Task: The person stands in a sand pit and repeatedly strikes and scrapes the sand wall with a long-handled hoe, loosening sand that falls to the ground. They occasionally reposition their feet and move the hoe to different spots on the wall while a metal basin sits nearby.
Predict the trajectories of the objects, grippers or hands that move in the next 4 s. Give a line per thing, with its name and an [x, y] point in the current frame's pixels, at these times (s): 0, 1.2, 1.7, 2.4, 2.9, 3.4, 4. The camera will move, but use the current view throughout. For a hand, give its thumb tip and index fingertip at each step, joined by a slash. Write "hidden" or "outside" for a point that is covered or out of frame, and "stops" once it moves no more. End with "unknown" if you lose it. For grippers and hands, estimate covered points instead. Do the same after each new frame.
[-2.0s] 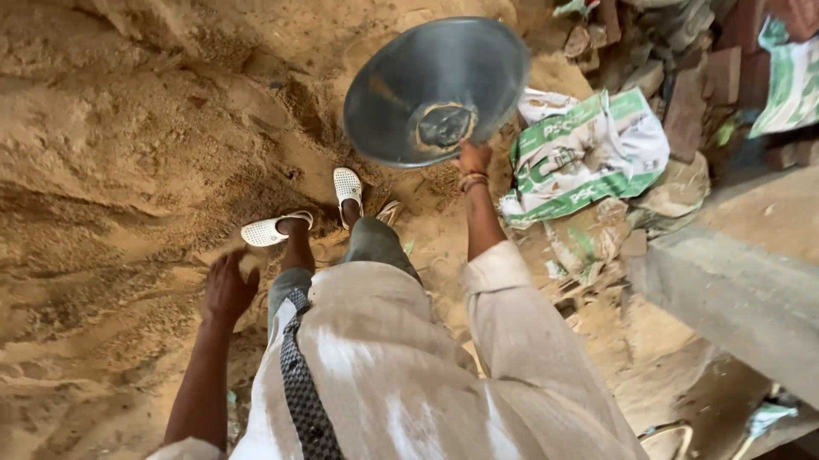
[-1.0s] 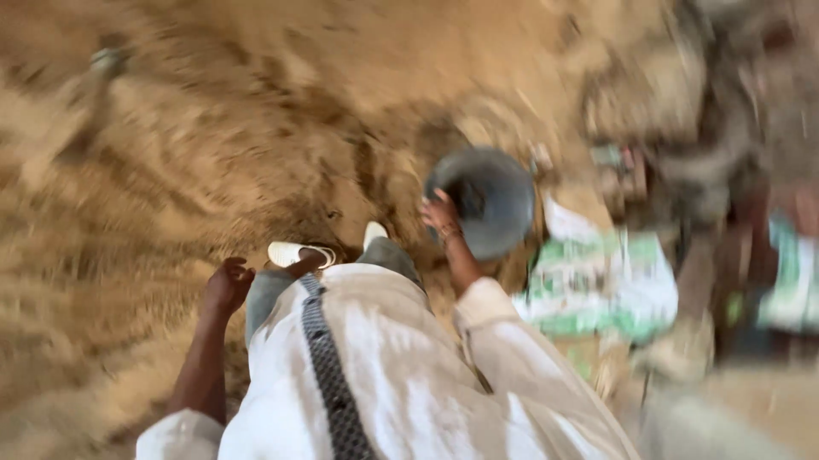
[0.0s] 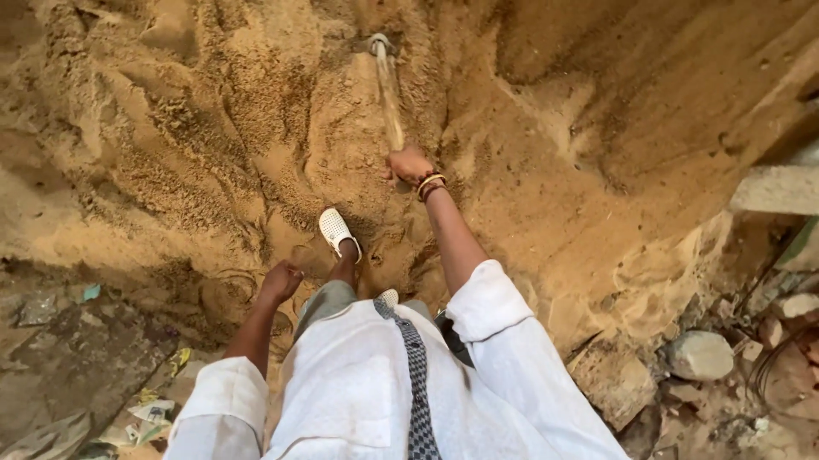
long wooden-handled hoe: [389, 100] [426, 252] [426, 252] [489, 389] [478, 329] [435, 310] [380, 163]
left hand: [303, 271]/[296, 269] [328, 286]/[322, 280] [365, 291]/[366, 291] [489, 367]/[485, 373] [485, 324]/[484, 336] [447, 300]/[446, 306] [411, 224]/[405, 223]
right hand: [387, 157]/[393, 157] [436, 317]/[439, 310] [439, 313]/[440, 313] outside outside [507, 451]/[512, 435] [402, 237]/[401, 241]

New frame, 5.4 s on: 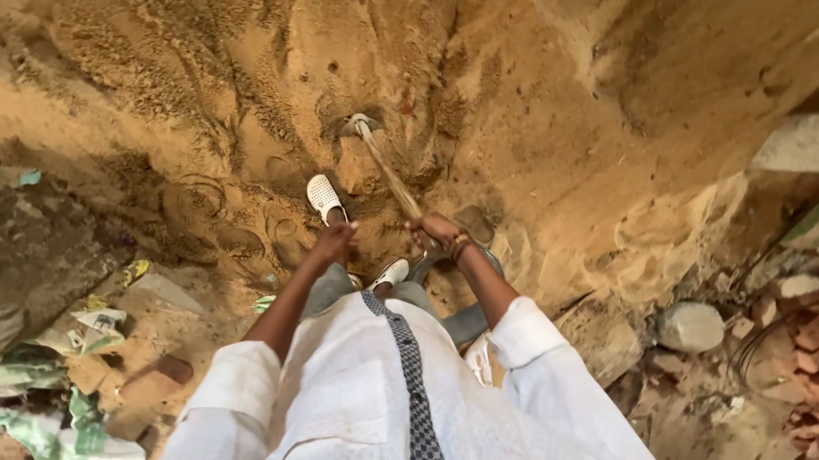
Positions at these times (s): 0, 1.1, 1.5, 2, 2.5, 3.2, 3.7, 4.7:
long wooden-handled hoe: [390, 175] [471, 280] [460, 190] [405, 252] [393, 246] [476, 368] [410, 272] [356, 256]
left hand: [357, 225]/[359, 237] [473, 264]/[470, 270] [458, 225]/[458, 224] [280, 307]/[277, 304] [349, 284]/[352, 282] [479, 340]/[474, 349] [405, 253]/[406, 259] [263, 366]/[262, 365]
right hand: [409, 222]/[410, 231] [481, 443]/[492, 431] [457, 267]/[470, 251] [434, 334]/[444, 323] [407, 296]/[415, 302] outside [494, 418]/[501, 400] [414, 322]/[423, 317]

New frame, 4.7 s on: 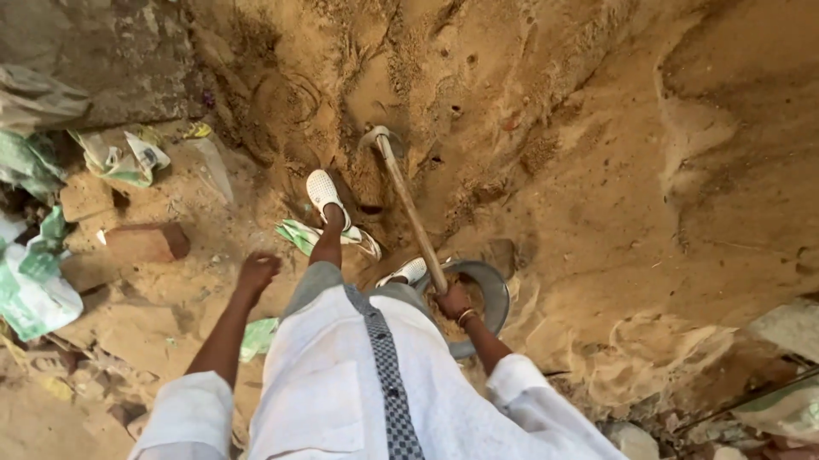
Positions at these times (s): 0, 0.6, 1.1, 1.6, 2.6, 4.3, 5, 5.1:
long wooden-handled hoe: [409, 207] [459, 288] [462, 285] [368, 224] [388, 97] outside outside outside
left hand: [280, 256]/[276, 257] [468, 263]/[466, 271] [454, 260]/[451, 262] [342, 184]/[341, 194] [358, 89]/[357, 90] outside outside outside
right hand: [432, 291]/[440, 292] [501, 447]/[518, 422] [483, 459]/[494, 440] [495, 344]/[497, 319] [546, 196]/[544, 177] outside outside outside

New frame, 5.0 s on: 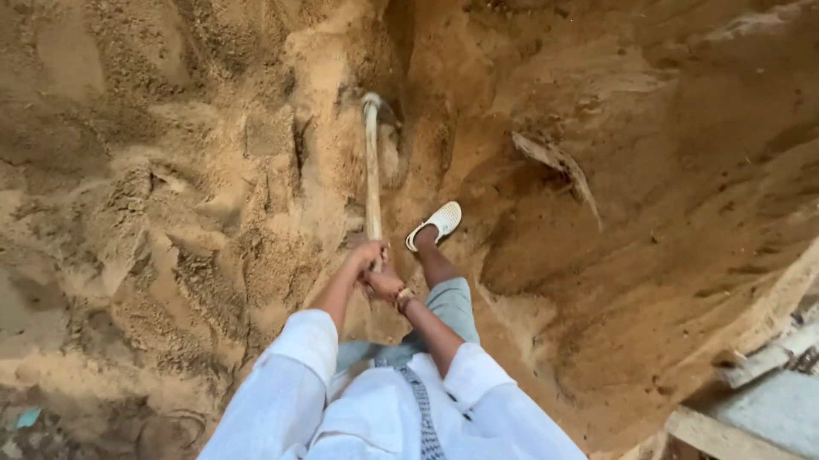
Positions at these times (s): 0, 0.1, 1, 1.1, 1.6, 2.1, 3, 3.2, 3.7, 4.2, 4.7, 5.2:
long wooden-handled hoe: [372, 185] [369, 212] [338, 247] [338, 247] [357, 278] [486, 136] [357, 250] [334, 276] [325, 281] [380, 239] [472, 96] [367, 197]
left hand: [390, 246]/[390, 253] [390, 268]/[391, 276] [357, 345]/[347, 349] [357, 348]/[338, 348] [321, 390]/[310, 380] [426, 269]/[416, 252] [329, 343]/[325, 347] [290, 375]/[286, 372] [253, 384]/[245, 379] [295, 369]/[284, 347] [442, 180]/[430, 173] [369, 272]/[369, 280]
right hand: [362, 279]/[364, 278] [370, 310]/[371, 309] [333, 300]/[350, 301] [325, 289]/[343, 288] [340, 295]/[340, 305] [442, 171]/[448, 172] [401, 320]/[398, 322] [352, 320]/[352, 323] [313, 285]/[310, 293] [347, 268]/[344, 271] [472, 196]/[475, 186] [455, 340]/[452, 344]

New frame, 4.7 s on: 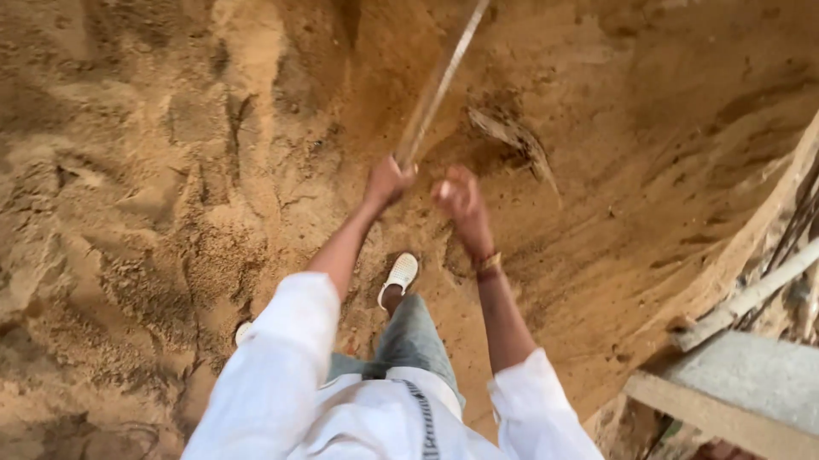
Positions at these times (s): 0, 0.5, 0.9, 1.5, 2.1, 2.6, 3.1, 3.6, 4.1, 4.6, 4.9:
long wooden-handled hoe: [443, 79] [336, 189] [322, 264] [309, 272] [363, 151] [292, 103] [280, 239] [264, 286] [269, 293] [354, 133] [347, 55]
left hand: [414, 170]/[402, 163] [343, 267]/[343, 276] [307, 367]/[302, 376] [275, 401]/[262, 391] [318, 335]/[308, 321] [310, 179]/[304, 176] [290, 343]/[284, 348] [258, 403]/[244, 393] [239, 438]/[219, 421] [303, 319]/[287, 301] [343, 130]/[329, 121]
right hand: [447, 189]/[449, 177] [435, 332]/[432, 336] [357, 326]/[354, 324] [296, 289]/[293, 298] [323, 230]/[337, 223] [394, 320]/[398, 318] [372, 335]/[372, 324] [266, 342]/[276, 332] [257, 320]/[259, 326] [311, 220]/[325, 205] [364, 207]/[366, 180]

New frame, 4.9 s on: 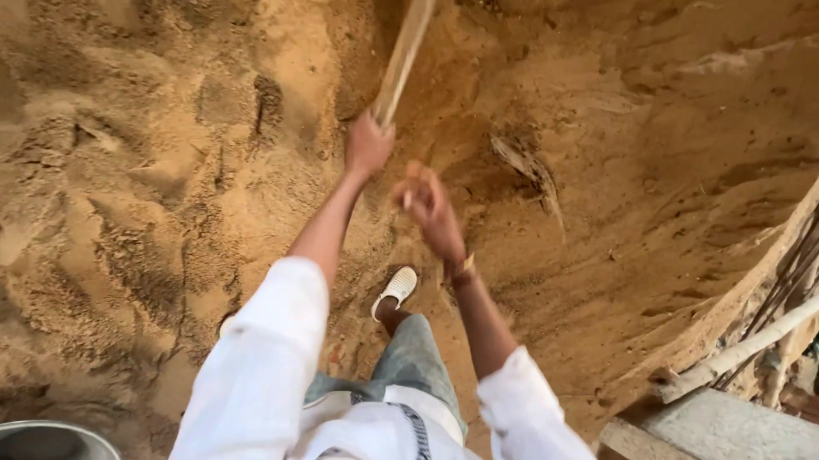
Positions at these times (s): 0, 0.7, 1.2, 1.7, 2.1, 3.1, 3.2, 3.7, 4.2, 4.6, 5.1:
long wooden-handled hoe: [404, 54] [342, 175] [290, 268] [291, 280] [360, 225] [344, 185] [339, 188] [295, 267] [303, 279] [330, 277] [273, 288]
left hand: [387, 124]/[373, 114] [327, 260]/[322, 261] [242, 393]/[238, 384] [223, 424]/[209, 405] [266, 393]/[253, 370] [338, 260]/[338, 268] [330, 266]/[330, 276] [241, 396]/[234, 389] [253, 419]/[243, 407] [235, 428]/[225, 410] [170, 449]/[151, 422]
right hand: [404, 198]/[407, 173] [431, 341]/[428, 328] [309, 329]/[313, 324] [272, 293]/[271, 300] [312, 273]/[310, 278] [445, 333]/[441, 336] [416, 320]/[412, 317] [290, 312]/[303, 323] [287, 295]/[286, 301] [300, 301]/[297, 310] [250, 292]/[249, 297]

